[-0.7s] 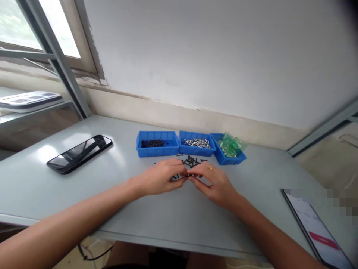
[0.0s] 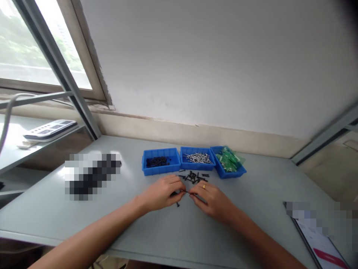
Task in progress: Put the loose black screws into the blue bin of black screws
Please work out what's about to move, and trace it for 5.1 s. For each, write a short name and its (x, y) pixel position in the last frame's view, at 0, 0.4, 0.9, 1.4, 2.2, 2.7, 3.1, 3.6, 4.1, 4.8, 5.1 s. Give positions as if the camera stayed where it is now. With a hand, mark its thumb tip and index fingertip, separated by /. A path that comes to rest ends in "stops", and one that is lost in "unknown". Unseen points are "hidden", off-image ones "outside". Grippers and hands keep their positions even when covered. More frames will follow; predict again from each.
left hand: (184, 193)/(184, 194) (185, 196)/(185, 197) (180, 194)/(182, 194) (182, 192)/(184, 192) (183, 196)/(185, 197) (181, 196)/(183, 197) (170, 168)/(171, 167) (180, 185)/(184, 182) (177, 184)/(180, 184) (185, 189)/(187, 186) (184, 191)/(185, 189)
right hand: (193, 197)/(189, 197) (192, 196)/(189, 196) (191, 195)/(186, 196) (191, 196)/(188, 195) (189, 198)/(189, 200) (191, 198)/(188, 197) (195, 187)/(192, 182) (205, 178)/(203, 178) (206, 178)/(202, 179) (198, 187)/(194, 188) (193, 193)/(190, 194)

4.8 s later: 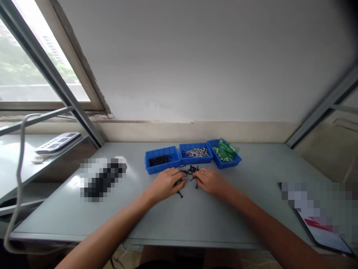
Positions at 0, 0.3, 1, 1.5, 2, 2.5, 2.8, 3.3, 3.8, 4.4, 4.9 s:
black screw: (184, 179) (187, 180) (188, 182) (187, 189) hidden hidden hidden hidden hidden hidden hidden
left hand: (186, 182)/(187, 179) (185, 183)/(186, 182) (186, 185)/(186, 186) (188, 192)/(185, 194) (167, 161)/(168, 160) (188, 187)/(190, 183) (189, 184)/(191, 184) (186, 189)/(189, 171) (188, 182)/(188, 184) (191, 186)/(190, 188) (188, 185)/(189, 186)
right hand: (198, 179)/(194, 180) (193, 184)/(191, 186) (192, 186)/(189, 186) (191, 192)/(188, 190) (204, 185)/(194, 184) (195, 181)/(193, 183) (191, 183)/(190, 185) (193, 188)/(185, 185) (192, 183)/(190, 182) (193, 186)/(190, 184) (191, 187)/(191, 187)

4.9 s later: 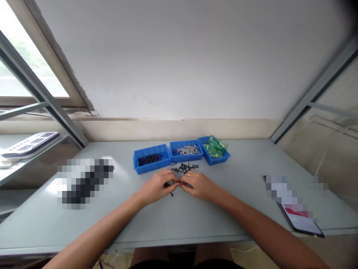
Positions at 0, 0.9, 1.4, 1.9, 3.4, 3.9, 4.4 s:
left hand: (178, 184)/(179, 185) (176, 182)/(178, 183) (177, 186)/(178, 188) (152, 157)/(151, 150) (178, 187)/(177, 188) stops
right hand: (181, 186)/(181, 186) (182, 184)/(181, 185) (182, 187)/(180, 184) (189, 175)/(187, 174) (183, 185)/(179, 186) (184, 183)/(180, 183) (183, 182)/(181, 183)

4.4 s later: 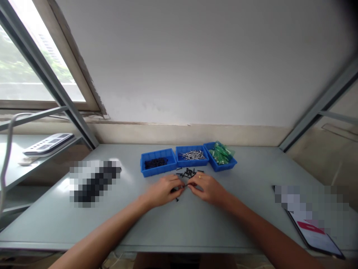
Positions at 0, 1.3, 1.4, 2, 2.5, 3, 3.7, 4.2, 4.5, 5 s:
black screw: (186, 185) (186, 188) (179, 178) hidden hidden hidden hidden hidden hidden hidden
left hand: (183, 190)/(184, 190) (182, 191)/(183, 191) (178, 181)/(178, 181) (175, 178)/(180, 173) (176, 180)/(181, 178) (183, 185)/(184, 186) (184, 187)/(183, 190) (184, 191)/(183, 194) (181, 187)/(183, 189) (181, 189)/(182, 192)
right hand: (190, 187)/(188, 188) (191, 188)/(188, 189) (194, 181)/(190, 181) (203, 174)/(201, 174) (199, 172)/(199, 175) (185, 186)/(185, 189) (189, 186)/(187, 186) stops

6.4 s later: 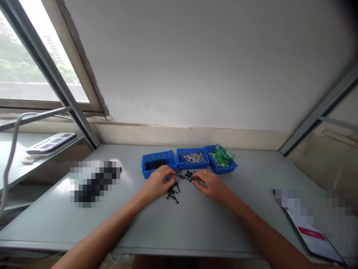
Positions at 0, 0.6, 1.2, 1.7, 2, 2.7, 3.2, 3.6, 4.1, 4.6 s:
left hand: (173, 176)/(175, 178) (175, 179)/(180, 175) (182, 190)/(185, 184) (183, 190)/(183, 191) (184, 194)/(184, 194) (181, 191)/(183, 192) (183, 197)/(184, 195) (183, 191)/(183, 193) (171, 173)/(172, 172) (180, 186)/(184, 183)
right hand: (193, 183)/(191, 180) (201, 179)/(198, 179) (190, 188)/(190, 189) (189, 190)/(188, 190) (188, 192)/(186, 192) (189, 192)/(188, 191) (190, 191)/(187, 190) (188, 193)/(187, 192) (197, 180)/(193, 180) (199, 178)/(197, 180)

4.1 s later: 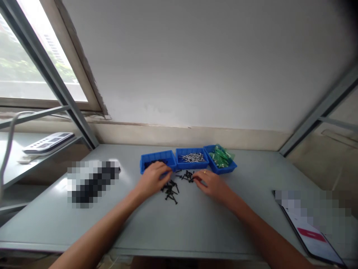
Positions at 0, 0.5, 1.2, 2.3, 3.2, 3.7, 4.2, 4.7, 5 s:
black screw: hidden hidden (185, 208) (185, 212) (183, 223) (182, 219) (158, 165) hidden hidden
left hand: (171, 173)/(172, 173) (180, 186)/(184, 184) (186, 214)/(187, 217) (184, 213)/(185, 215) (185, 229)/(187, 235) (180, 221)/(181, 227) (156, 169)/(156, 166) (148, 205)/(153, 202) (163, 208)/(168, 201)
right hand: (197, 181)/(193, 180) (199, 179)/(197, 181) (188, 208)/(185, 205) (187, 217)/(185, 220) (186, 227)/(183, 224) (182, 227)/(184, 234) (183, 224)/(181, 215) (181, 226)/(179, 226) (180, 224)/(177, 226)

